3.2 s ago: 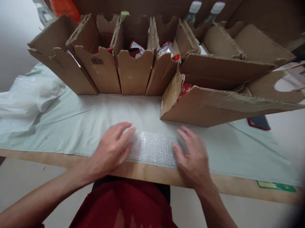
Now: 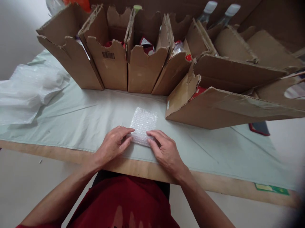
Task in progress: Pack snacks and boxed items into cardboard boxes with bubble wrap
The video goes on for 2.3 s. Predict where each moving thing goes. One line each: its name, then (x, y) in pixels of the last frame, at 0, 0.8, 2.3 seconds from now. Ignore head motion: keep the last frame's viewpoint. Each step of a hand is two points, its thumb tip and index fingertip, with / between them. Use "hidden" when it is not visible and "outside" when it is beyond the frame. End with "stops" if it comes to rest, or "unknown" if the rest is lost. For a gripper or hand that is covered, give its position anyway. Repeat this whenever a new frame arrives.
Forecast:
short bubble wrap sheet: (143, 126) (145, 134) outside
left hand: (130, 136)/(135, 131) (133, 134)/(137, 129) (205, 109)/(218, 104)
right hand: (150, 139)/(145, 134) (152, 144)/(149, 138) outside

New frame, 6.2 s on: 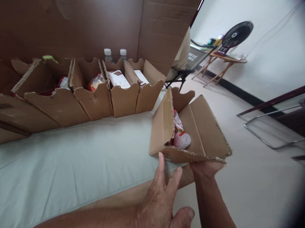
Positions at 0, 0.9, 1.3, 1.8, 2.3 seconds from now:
cardboard box with red snack packets: (186, 130) (179, 97) (173, 87) (172, 81) (172, 81)
left hand: (190, 214)/(180, 167) (143, 174)/(146, 166) (144, 174)/(146, 167) (143, 174)/(147, 167) (135, 162)/(137, 147)
right hand: (220, 142)/(196, 129) (180, 110)/(182, 103) (172, 101)/(174, 94) (175, 95)/(178, 88) (155, 104)/(151, 105)

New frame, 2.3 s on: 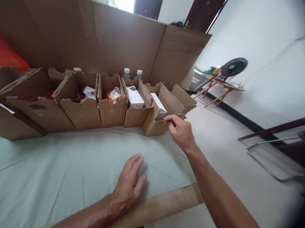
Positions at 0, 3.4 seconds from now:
cardboard box with white carton: (161, 111) (112, 133)
left hand: (142, 176)/(145, 160) (64, 148)/(77, 137)
right hand: (166, 121)/(162, 121) (128, 153)/(136, 144)

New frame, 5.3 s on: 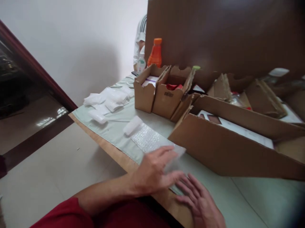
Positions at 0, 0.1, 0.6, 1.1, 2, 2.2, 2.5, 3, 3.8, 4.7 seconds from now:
cardboard box with white carton: (236, 139) (236, 139) (236, 139) (236, 139) (226, 132) (221, 130) stops
long bubble wrap sheet: (150, 139) (159, 149) (163, 151) (200, 182) (196, 179) (196, 179) (196, 179) (194, 177) (193, 182) (147, 159)
left hand: (179, 169)/(179, 159) (197, 196)/(196, 178) (145, 141)/(147, 131) (149, 145)/(150, 135) (179, 139)/(176, 136) (178, 138)/(177, 134) (180, 153)/(186, 138) (164, 170)/(170, 153) (151, 144)/(151, 145) (157, 108)/(157, 109)

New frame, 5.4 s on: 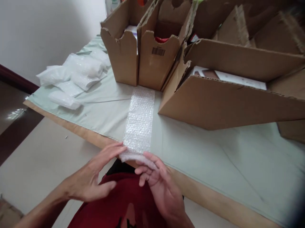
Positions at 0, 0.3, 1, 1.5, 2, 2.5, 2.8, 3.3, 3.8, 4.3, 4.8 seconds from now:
cardboard box with white carton: (229, 89) (229, 89) (229, 89) (229, 89) (229, 89) (229, 89) (229, 89) (229, 89) (229, 89) (229, 89) (233, 95)
long bubble wrap sheet: (140, 127) (140, 125) (138, 123) (141, 124) (142, 126) (140, 132) (140, 132) (137, 134) (137, 142) (195, 159) (265, 36)
left hand: (115, 171)/(126, 148) (124, 145)/(126, 134) (123, 157)/(130, 146) (128, 142)/(131, 136) (130, 145)/(135, 138) (131, 147)/(135, 138) (132, 148)/(134, 135) (131, 134)/(130, 125) (132, 143)/(125, 122) (165, 145)/(166, 113) (187, 101)/(196, 84)
right hand: (159, 162)/(143, 154) (156, 165)/(158, 148) (147, 156)/(136, 151) (148, 154)/(144, 148) (148, 150)/(145, 142) (148, 151)/(145, 142) (147, 150)/(144, 142) (143, 147)/(141, 138) (146, 152)/(143, 145) (210, 162)/(197, 153) (267, 39)/(262, 27)

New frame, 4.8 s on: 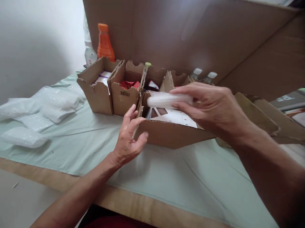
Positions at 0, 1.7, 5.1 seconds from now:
cardboard box with white carton: (174, 124) (176, 124) (228, 139)
long bubble wrap sheet: (169, 100) (147, 112) hidden
left hand: (145, 131)/(146, 121) (152, 140)/(135, 111) (229, 209)/(240, 184)

